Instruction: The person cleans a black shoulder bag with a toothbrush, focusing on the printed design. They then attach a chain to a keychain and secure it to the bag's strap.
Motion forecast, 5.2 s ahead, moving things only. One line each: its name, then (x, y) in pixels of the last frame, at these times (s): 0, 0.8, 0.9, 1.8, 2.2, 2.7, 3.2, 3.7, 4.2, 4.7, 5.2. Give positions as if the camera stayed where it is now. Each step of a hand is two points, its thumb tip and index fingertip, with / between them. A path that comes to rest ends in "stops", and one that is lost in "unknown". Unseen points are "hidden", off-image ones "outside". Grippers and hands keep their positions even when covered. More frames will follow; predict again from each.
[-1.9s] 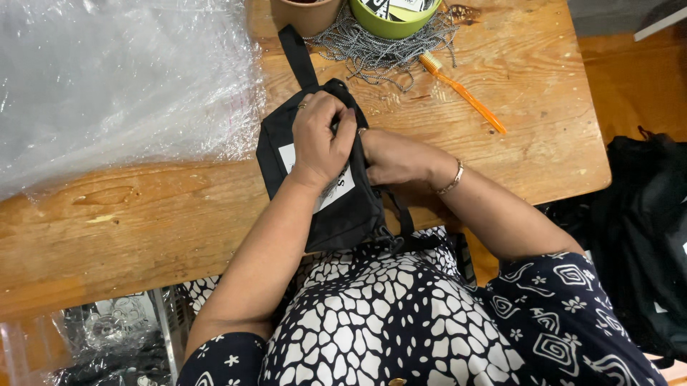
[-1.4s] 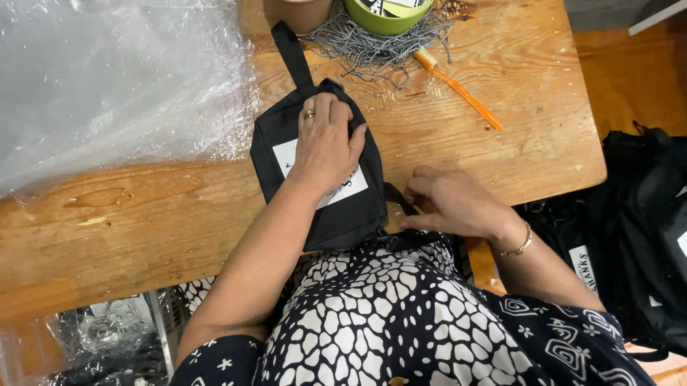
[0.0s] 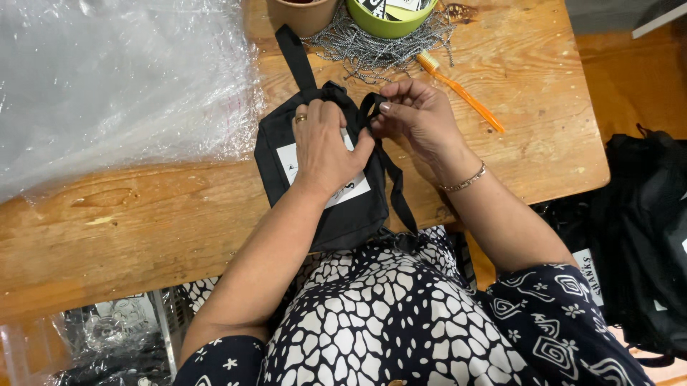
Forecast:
black shoulder bag with white print: (322, 172) (320, 170) (319, 169) (317, 167) (321, 169) (316, 167) (317, 167) (313, 164) (337, 165) (337, 153) (338, 155)
left hand: (363, 136)/(342, 133) (353, 129)/(341, 141) (349, 130)/(339, 139) (368, 136)/(343, 131) (361, 133)/(347, 144) (347, 124)/(335, 137) (351, 129)/(337, 142) (334, 116)/(333, 98) (353, 123)/(339, 88) (317, 96)/(309, 100) (323, 94)/(311, 108)
right hand: (378, 110)/(381, 95) (352, 71)/(330, 97) (356, 55)/(324, 107) (404, 177)/(407, 171) (360, 120)/(364, 114) (351, 116)/(349, 110) (348, 130)/(340, 128) (356, 121)/(347, 122) (366, 122)/(337, 110) (332, 80)/(333, 75) (331, 84)/(353, 93)

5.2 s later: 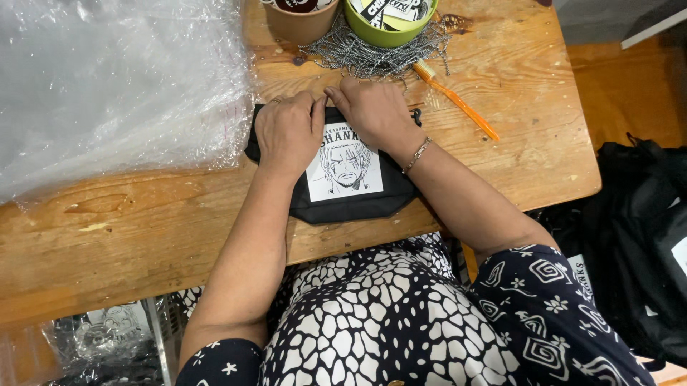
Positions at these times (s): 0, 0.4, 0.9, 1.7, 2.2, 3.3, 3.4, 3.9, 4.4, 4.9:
black shoulder bag with white print: (335, 161) (325, 155) (323, 155) (323, 156) (325, 158) (316, 155) stops
left hand: (321, 100)/(308, 114) (305, 94)/(293, 100) (310, 98)/(299, 111) (308, 99)/(296, 108) (318, 102)/(298, 110) (306, 101)/(287, 107) (304, 101)/(286, 109) (326, 99)/(319, 84) (336, 96)/(329, 98) (343, 112)/(331, 102)
right hand: (329, 90)/(350, 100) (330, 100)/(339, 98) (335, 88)/(353, 94) (364, 122)/(364, 92) (355, 121)/(358, 101) (352, 108)/(353, 94) (352, 106)/(355, 95) (345, 103)/(348, 92) (343, 111)/(344, 91) (351, 115)/(348, 98)

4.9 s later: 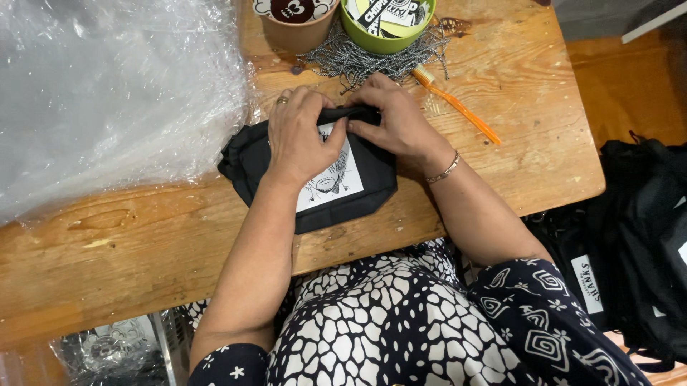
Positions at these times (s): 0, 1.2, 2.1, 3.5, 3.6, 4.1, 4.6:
left hand: (343, 121)/(330, 112) (352, 106)/(342, 99) (349, 116)/(341, 101) (351, 114)/(344, 114) (348, 114)/(342, 115) (348, 114)/(334, 123) (343, 103)/(334, 85)
right hand: (350, 123)/(347, 106) (345, 129)/(348, 110) (357, 103)/(353, 100) (360, 131)/(359, 109) (361, 133)/(360, 112) (358, 119)/(356, 106) (356, 99)/(359, 100)

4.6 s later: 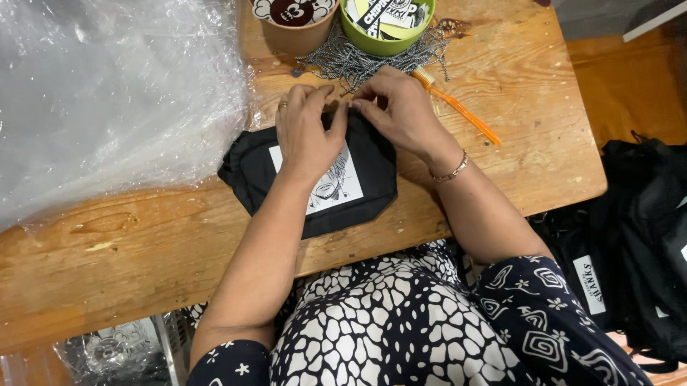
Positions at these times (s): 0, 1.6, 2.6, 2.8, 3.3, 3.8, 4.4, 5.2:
skull-and-crossbones keychain tag: (292, 12) (302, 5) (326, 108) (326, 133) (317, 133) (331, 145) (325, 147) (325, 144)
left hand: (342, 106)/(333, 88) (305, 84)/(309, 99) (321, 103)/(310, 79) (327, 116)/(315, 77) (322, 121)/(316, 101) (327, 124)/(316, 96) (327, 127)/(330, 116) (328, 117)/(329, 110)
right hand: (355, 102)/(358, 103) outside/(343, 3) (347, 106)/(339, 105) (345, 116)/(332, 115) (338, 121)/(332, 107) (331, 118)/(322, 111) (353, 83)/(354, 72) (347, 74)/(364, 79)

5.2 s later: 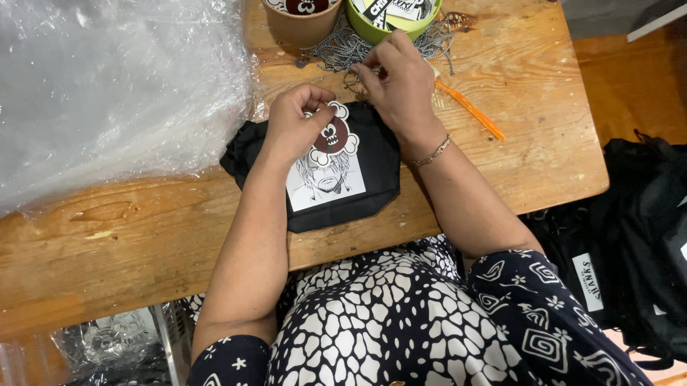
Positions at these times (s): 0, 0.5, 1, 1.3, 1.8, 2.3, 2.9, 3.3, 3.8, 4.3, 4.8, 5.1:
skull-and-crossbones keychain tag: (330, 135) (327, 125) (325, 141) (318, 132) (337, 147) (328, 127) (336, 121) (338, 107) (343, 108) stops
short silver ball chain: (353, 75) (373, 53) (343, 89) (320, 73) (344, 87) (357, 82) (338, 94) (354, 85) (345, 92) stops
left hand: (333, 108)/(333, 101) (326, 91)/(330, 89) (343, 103)/(350, 92) (333, 95)/(333, 94) (353, 109)/(352, 111) (329, 86)/(325, 102) (321, 78)/(330, 88) (333, 95)/(327, 83) (337, 96)/(334, 89) (342, 96)/(341, 93) stops
right hand: (353, 64)/(370, 69) (377, 42)/(384, 51) (342, 90)/(350, 92) (344, 104)/(352, 105) (345, 89)/(342, 79) (364, 80)/(363, 82) (340, 96)/(351, 96) (355, 82)/(361, 85) (350, 89)/(354, 93) stops

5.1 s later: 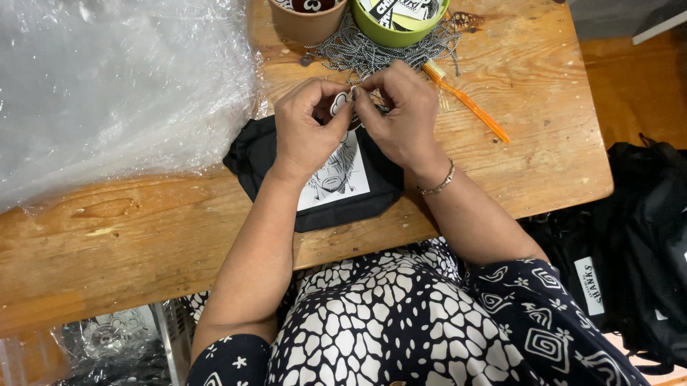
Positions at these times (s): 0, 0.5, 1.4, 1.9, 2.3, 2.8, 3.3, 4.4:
left hand: (349, 98)/(348, 94) (346, 98)/(344, 80) (346, 101)/(349, 87) (350, 100)/(351, 87) (344, 100)/(349, 87) (344, 98)/(347, 89) (338, 93)/(346, 88) (334, 92)/(339, 89)
right hand: (360, 86)/(365, 95) (363, 85)/(366, 92) (356, 91)/(363, 97) (354, 90)/(360, 97) (351, 89)/(356, 93) (349, 91)/(354, 93) (348, 93)/(351, 78) (350, 97)/(347, 96)

